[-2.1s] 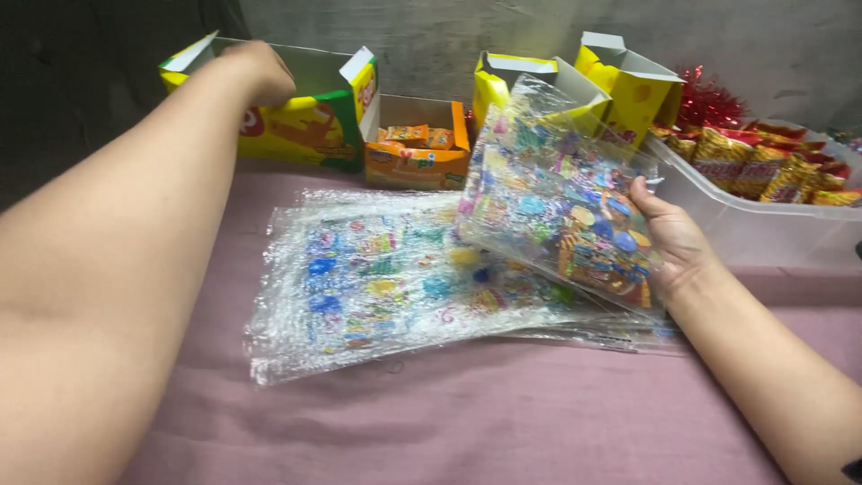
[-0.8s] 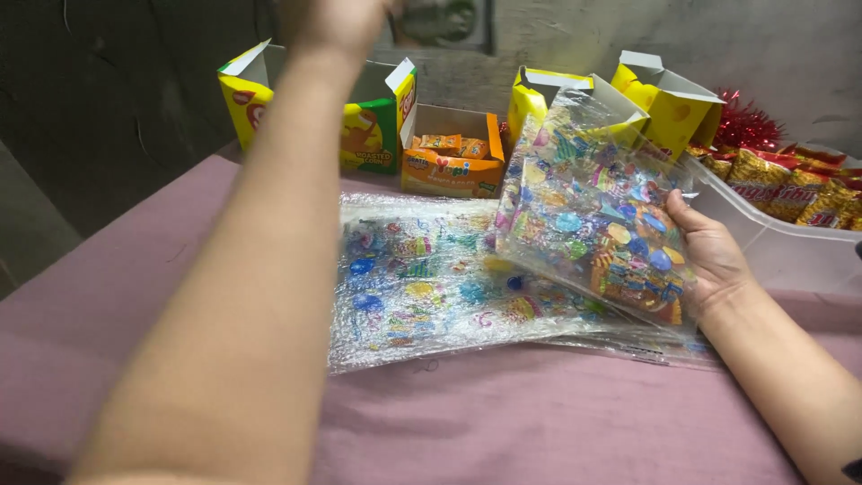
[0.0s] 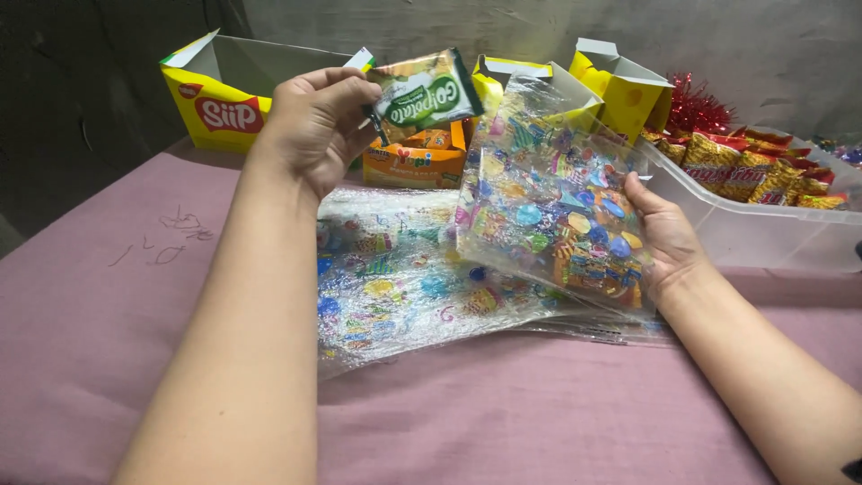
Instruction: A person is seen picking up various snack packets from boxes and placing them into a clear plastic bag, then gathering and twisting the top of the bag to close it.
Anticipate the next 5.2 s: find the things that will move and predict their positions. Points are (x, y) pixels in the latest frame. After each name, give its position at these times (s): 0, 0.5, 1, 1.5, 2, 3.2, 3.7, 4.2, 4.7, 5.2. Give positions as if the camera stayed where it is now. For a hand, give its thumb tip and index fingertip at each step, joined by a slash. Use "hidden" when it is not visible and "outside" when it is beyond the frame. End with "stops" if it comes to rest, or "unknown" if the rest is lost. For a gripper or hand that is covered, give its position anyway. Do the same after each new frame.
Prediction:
clear party-print plastic bag with snacks: (559, 205) (556, 212) (552, 207) (546, 212) (529, 217) (528, 212) (528, 211) (532, 210) (529, 214) (527, 216)
green GoPotato snack packet: (422, 96) (436, 131) (423, 140) (478, 167) hidden hidden hidden hidden hidden hidden
left hand: (384, 88)/(366, 79) (402, 123)/(389, 106) (399, 116)/(390, 100) (467, 148)/(465, 138) (440, 158)/(456, 164) (436, 158)/(445, 167) (446, 142)/(452, 159) (491, 144)/(476, 161) (486, 149)/(474, 169) (484, 137)/(478, 146)
right hand: (622, 174)/(593, 177) (626, 175)/(593, 177) (624, 173)/(589, 173) (617, 170)/(583, 172) (599, 158)/(572, 173) (595, 162)/(570, 177) (594, 165)/(573, 176) (605, 169)/(574, 166) (604, 165)/(597, 167) (595, 172)/(587, 174)

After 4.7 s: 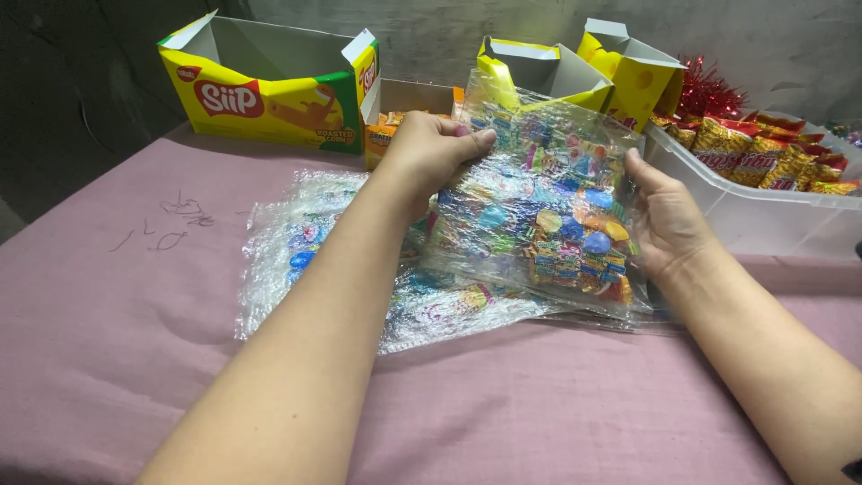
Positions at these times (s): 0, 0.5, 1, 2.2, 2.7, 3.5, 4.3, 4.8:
clear party-print plastic bag with snacks: (535, 202) (533, 205) (533, 214) (533, 204) (526, 204) (535, 191) (522, 175) (513, 171)
left hand: (492, 136)/(479, 156) (490, 123)/(483, 133) (476, 115)/(463, 98) (482, 146)/(484, 147) (473, 154)/(472, 140) (474, 140)/(450, 131) (463, 112)/(449, 124) (477, 172)/(435, 152)
right hand: (613, 152)/(606, 154) (604, 159)/(595, 161) (597, 169)/(592, 162) (614, 166)/(607, 161) (602, 170)/(603, 170) (621, 169)/(621, 172) (593, 182)/(591, 188) (595, 170)/(592, 176)

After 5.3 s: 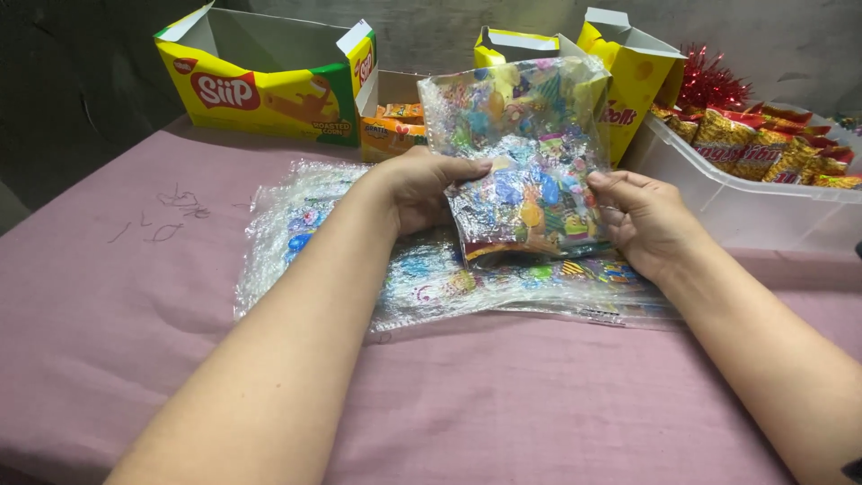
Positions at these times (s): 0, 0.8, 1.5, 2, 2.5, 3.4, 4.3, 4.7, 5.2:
clear party-print plastic bag with snacks: (519, 164) (536, 178) (523, 223) (537, 236) (530, 246) (528, 254) (535, 251) (530, 245) (534, 242)
green GoPotato snack packet: hidden (580, 246) (578, 297) (579, 286) (582, 290) (584, 301) (585, 295) stops
left hand: (499, 173)/(477, 167) (496, 171)/(493, 172) (465, 204)/(461, 185) (531, 212)/(539, 196) (532, 228)/(517, 203) (527, 224)/(509, 197) (495, 198)/(473, 183) (429, 200)/(467, 192) (439, 202)/(461, 189)
right hand: (588, 173)/(591, 179) (596, 170)/(593, 171) (582, 226)/(585, 154) (594, 180)/(575, 119) (538, 241)/(533, 201) (506, 200)/(498, 194) (533, 199)/(560, 191) (580, 183)/(569, 173) (609, 172)/(599, 152)

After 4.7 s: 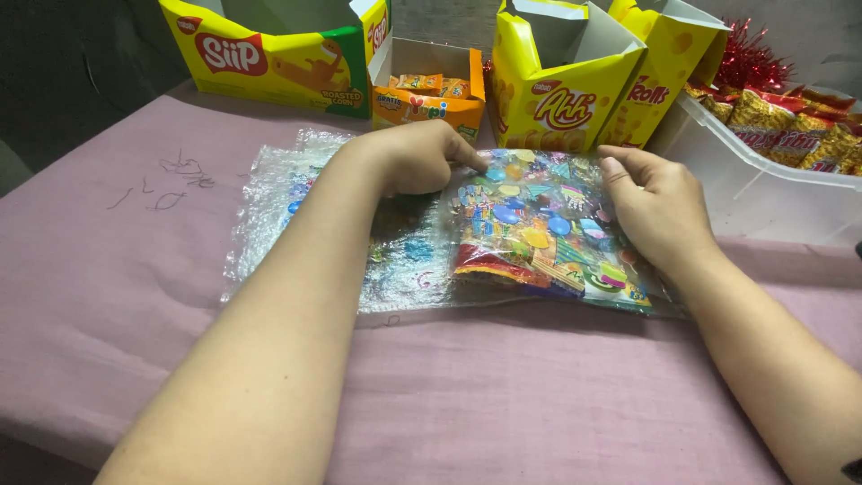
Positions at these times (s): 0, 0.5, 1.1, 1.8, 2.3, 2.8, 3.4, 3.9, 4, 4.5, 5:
clear party-print plastic bag with snacks: (550, 226) (555, 223) (565, 182) (551, 137) (615, 116) (603, 129) (621, 112) (596, 122) (596, 137) (601, 155) (573, 167)
green GoPotato snack packet: (609, 276) (611, 280) (605, 261) (581, 186) hidden hidden hidden hidden hidden hidden hidden
left hand: (447, 174)/(487, 168) (457, 178)/(480, 165) (480, 123)/(463, 117) (449, 65)/(433, 54) (492, 64)/(538, 113) (521, 107)/(551, 129) (516, 153)/(519, 134) (497, 157)/(519, 128) (494, 155)/(509, 126) (477, 119)/(475, 93) (387, 69)/(383, 47)
right hand: (607, 162)/(595, 152) (638, 151)/(630, 130) (630, 152)/(619, 145) (596, 174)/(596, 158) (641, 131)/(629, 128) (630, 164)/(658, 154) (661, 115)/(678, 111) (660, 140)/(629, 128) (649, 135)/(638, 135) (630, 143)/(623, 141) (633, 152)/(619, 156)

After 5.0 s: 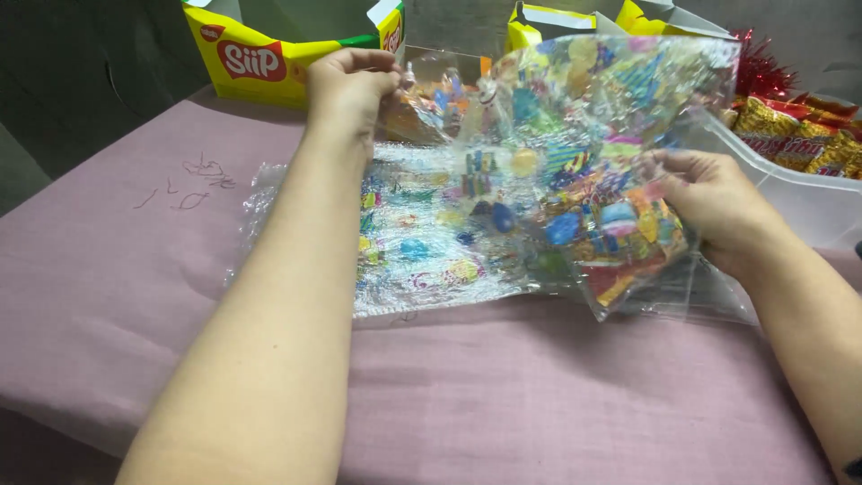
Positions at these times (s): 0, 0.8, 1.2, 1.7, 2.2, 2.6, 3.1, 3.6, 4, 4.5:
clear party-print plastic bag with snacks: (579, 175) (540, 201) (533, 210) (527, 208) (554, 212) (530, 196) (519, 228) (486, 226) (495, 226) (505, 227)
left hand: (398, 79)/(394, 58) (313, 82)/(325, 66) (311, 74)/(317, 62) (386, 289)/(456, 132) (417, 134)/(402, 143) (354, 58)/(310, 45) (377, 225)/(397, 161) (367, 239)/(386, 224) (327, 222)/(339, 206) (326, 222)/(324, 220)
right hand: (639, 160)/(625, 165) (644, 197)/(625, 204) (636, 200)/(617, 210) (636, 201)/(616, 209) (635, 206)/(612, 211) (632, 220)/(618, 239) (617, 207)/(605, 208) (545, 323)/(595, 302) (588, 344)/(601, 322) (640, 331)/(642, 335)

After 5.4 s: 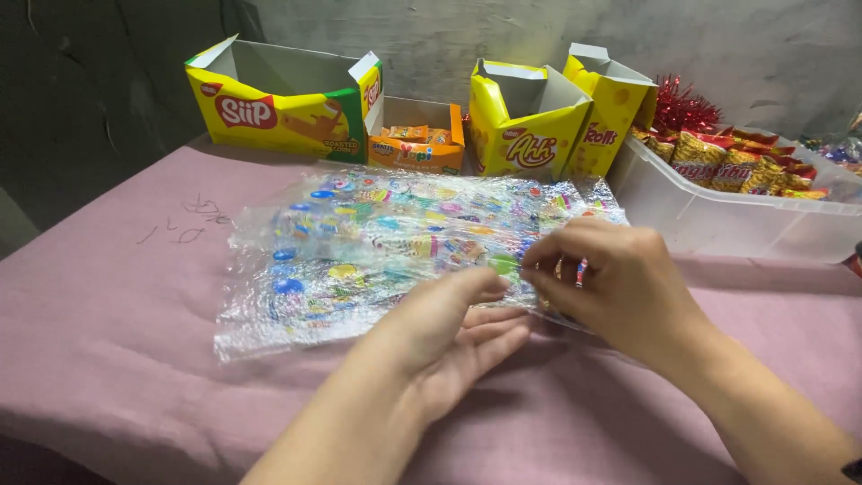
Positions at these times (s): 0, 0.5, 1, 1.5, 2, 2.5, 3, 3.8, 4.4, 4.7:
clear party-print plastic bag with snacks: (451, 240) (460, 236) (440, 223) (445, 198) (455, 189) (455, 199) (476, 199) (469, 213) stops
left hand: (506, 287)/(503, 290) (475, 244)/(471, 244) (491, 250)/(470, 242) (479, 234)/(476, 214) (439, 193)/(470, 212) (296, 174)/(312, 172) (500, 254)/(497, 244) (442, 252)/(447, 243) (379, 223)/(377, 218) (339, 210)/(342, 201)
right hand: (526, 272)/(528, 270) (545, 330)/(543, 243) (515, 267)/(529, 245) (497, 240)/(502, 223) (506, 243)/(515, 239) (512, 252)/(517, 249) (519, 255)/(517, 246) (509, 254)/(506, 253) stops

